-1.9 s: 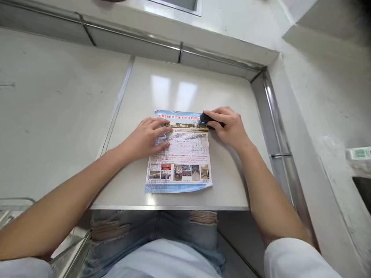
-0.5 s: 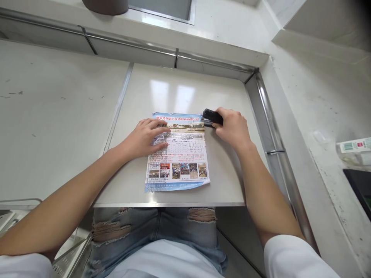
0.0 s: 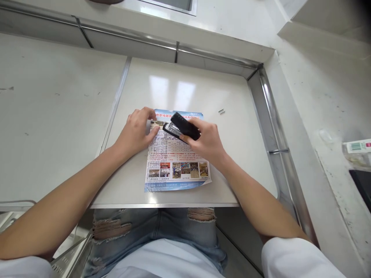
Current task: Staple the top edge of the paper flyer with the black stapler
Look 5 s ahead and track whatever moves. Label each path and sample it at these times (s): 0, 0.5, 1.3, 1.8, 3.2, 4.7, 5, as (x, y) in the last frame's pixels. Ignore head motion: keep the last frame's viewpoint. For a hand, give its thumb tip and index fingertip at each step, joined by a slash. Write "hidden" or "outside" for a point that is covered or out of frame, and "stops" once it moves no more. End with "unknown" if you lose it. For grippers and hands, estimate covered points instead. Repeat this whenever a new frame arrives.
black stapler: (182, 128) (202, 136) (216, 138) (215, 138) (150, 132) (173, 136) (186, 137)
printed paper flyer: (177, 151) (197, 151) (211, 151) (211, 152) (147, 149) (171, 154) (184, 155)
left hand: (158, 127)/(158, 119) (155, 128)/(157, 123) (158, 126)/(157, 128) (158, 125)/(156, 128) (109, 86)/(120, 108) (151, 123)/(141, 129) (162, 136)/(162, 132)
right hand: (181, 134)/(181, 127) (203, 144)/(203, 140) (229, 104)/(232, 113) (207, 118)/(209, 105) (189, 105)/(189, 111) (176, 143)/(183, 140) (187, 144)/(192, 140)

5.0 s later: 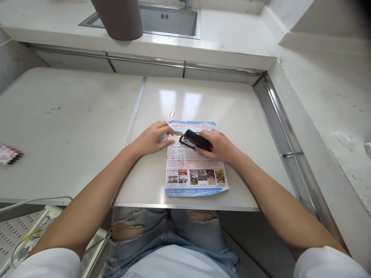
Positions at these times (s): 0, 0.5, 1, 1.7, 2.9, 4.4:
black stapler: (196, 141) (194, 138) (190, 138) (189, 138) (191, 138) (201, 125)
left hand: (174, 141)/(173, 138) (176, 148)/(179, 137) (176, 147)/(175, 141) (176, 147)/(172, 142) (178, 147)/(174, 142) (167, 125)/(168, 122)
right hand: (197, 148)/(202, 144) (195, 142)/(193, 136) (195, 137)/(193, 132) unknown

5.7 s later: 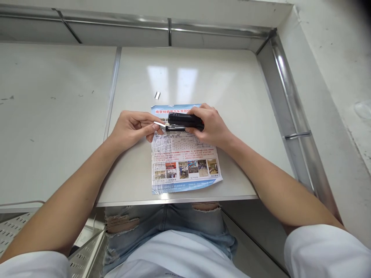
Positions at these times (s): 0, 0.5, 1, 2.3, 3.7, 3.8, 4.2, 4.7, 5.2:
black stapler: (185, 122) (183, 121) (183, 121) (183, 121) (184, 122) (185, 123) (184, 124) (185, 122) (183, 134)
short silver staple strips: (159, 124) (164, 127) (170, 116) (219, 94) stops
left hand: (162, 127)/(164, 125) (165, 130)/(169, 128) (163, 127)/(163, 115) (153, 112)/(163, 103) (160, 124)/(163, 123) (161, 125)/(164, 124) (162, 126)/(163, 124) (158, 127)/(162, 126) (165, 134)/(162, 128)
right hand: (186, 129)/(185, 118) (179, 146)/(163, 141) (182, 135)/(170, 121) (197, 105)/(191, 109) (186, 131)/(180, 118) (186, 131)/(180, 118) (186, 131)/(180, 118) (184, 130)/(185, 122) (183, 138)/(183, 130)

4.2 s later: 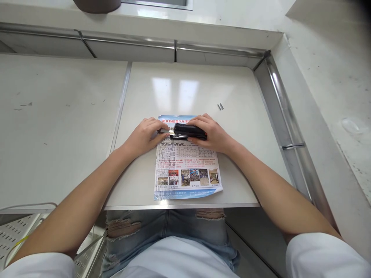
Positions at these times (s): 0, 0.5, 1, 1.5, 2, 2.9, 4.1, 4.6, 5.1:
black stapler: (189, 133) (188, 131) (187, 142) (189, 137) (225, 105) (218, 117) (213, 119) (199, 114) (197, 132)
printed paper flyer: (187, 157) (187, 157) (187, 157) (187, 157) (187, 157) (180, 151) (180, 154) (179, 155) (193, 153)
left hand: (167, 133)/(168, 132) (164, 134)/(167, 133) (170, 141)/(167, 135) (171, 137)/(171, 131) (162, 133)/(166, 120) (158, 124)/(159, 115) (157, 127)/(162, 120) (156, 126)/(160, 121) (151, 122)/(156, 120)
right hand: (189, 138)/(184, 126) (188, 137)/(188, 130) (187, 146)/(187, 138) (186, 141)/(187, 132) (222, 110)/(225, 104) (215, 122)/(206, 111) (221, 126)/(212, 119) (201, 125)/(201, 119) (200, 143)/(198, 136)

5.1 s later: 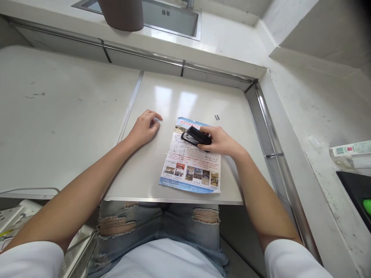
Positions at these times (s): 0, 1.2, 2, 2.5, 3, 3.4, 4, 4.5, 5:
black stapler: (197, 137) (220, 139) (219, 141) (180, 137) (153, 131) (153, 131) (150, 129) (176, 133) (184, 127)
printed paper flyer: (192, 155) (217, 156) (216, 157) (178, 155) (151, 150) (151, 150) (151, 150) (175, 151) (185, 152)
left hand: (158, 123)/(162, 122) (162, 125)/(164, 125) (159, 120)/(158, 123) (126, 98)/(120, 106) (118, 95)/(115, 106) (112, 90)/(111, 96) (125, 94)/(122, 99) (157, 125)/(159, 126) (162, 133)/(162, 132)
right hand: (200, 146)/(198, 140) (229, 115)/(233, 124) (216, 121)/(213, 114) (174, 119)/(173, 107) (166, 105)/(164, 106) (223, 117)/(225, 125) (144, 133)/(153, 128) (176, 138)/(177, 136) (186, 129)/(183, 122)

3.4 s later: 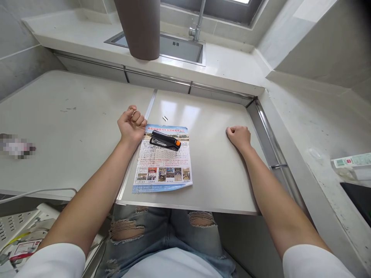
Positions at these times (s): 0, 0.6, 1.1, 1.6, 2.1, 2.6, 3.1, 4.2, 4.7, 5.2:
black stapler: (165, 141) (163, 139) (184, 143) (192, 138) (190, 139) (191, 139) (192, 140) (190, 137) (191, 136) (197, 137)
printed paper flyer: (163, 158) (163, 158) (185, 159) (195, 160) stops
left hand: (135, 107)/(133, 111) (146, 109)/(143, 114) (169, 136)/(171, 136) (173, 142)/(173, 141) (176, 147)/(174, 143) (176, 145)/(176, 141) (176, 145)/(174, 142) (175, 128)/(177, 130) (175, 129)/(176, 131) (171, 118)/(174, 122)
right hand: (227, 129)/(229, 136) (159, 143)/(166, 138) (185, 148)/(187, 146) (195, 139)/(192, 133) (194, 139)/(191, 132) (205, 138)/(197, 136) (203, 134)/(199, 133) (187, 146)/(182, 139) (190, 144)/(185, 137) (196, 141)/(196, 135)

